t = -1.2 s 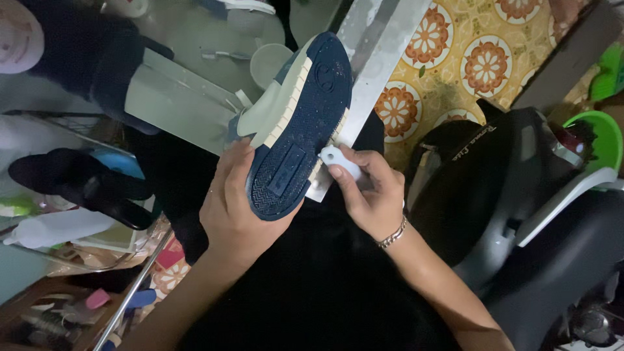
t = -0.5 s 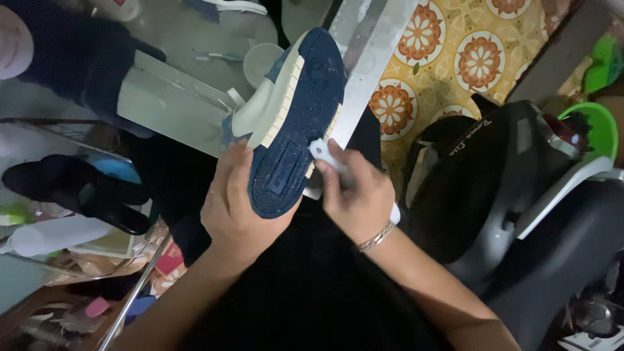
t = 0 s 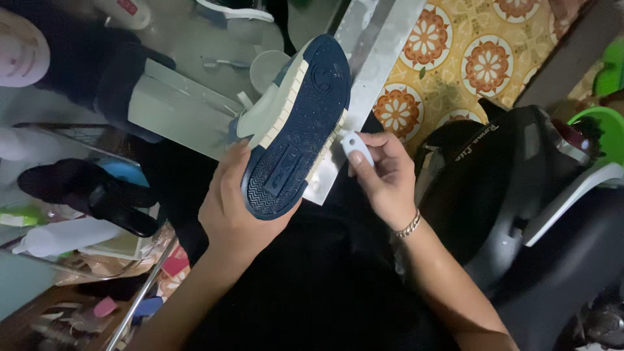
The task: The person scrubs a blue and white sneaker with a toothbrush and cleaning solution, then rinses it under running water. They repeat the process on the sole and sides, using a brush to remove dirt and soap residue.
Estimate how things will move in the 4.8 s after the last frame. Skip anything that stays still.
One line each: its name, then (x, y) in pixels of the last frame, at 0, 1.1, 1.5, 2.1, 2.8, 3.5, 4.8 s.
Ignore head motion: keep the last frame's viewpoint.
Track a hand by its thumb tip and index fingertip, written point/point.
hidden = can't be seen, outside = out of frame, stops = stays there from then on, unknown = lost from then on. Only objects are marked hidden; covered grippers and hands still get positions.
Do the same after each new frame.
blue and white sneaker: (292, 128) (285, 121) (285, 123) (279, 138) (276, 137) (287, 122) (283, 125)
white long-handled scrub brush: (359, 154) (392, 122) (443, 139) (380, 140) (319, 144) (298, 175) (331, 143)
left hand: (299, 178)/(247, 146) (292, 176)/(234, 141) (290, 179)/(232, 138) (276, 199)/(246, 162) (267, 195)/(242, 158) (274, 184)/(231, 132) (278, 186)/(235, 135)
right hand: (355, 155)/(358, 142) (377, 130)/(392, 106) (493, 146)/(498, 131) (382, 159)/(389, 120) (335, 151)/(331, 127) (321, 170)/(312, 155) (344, 144)/(331, 124)

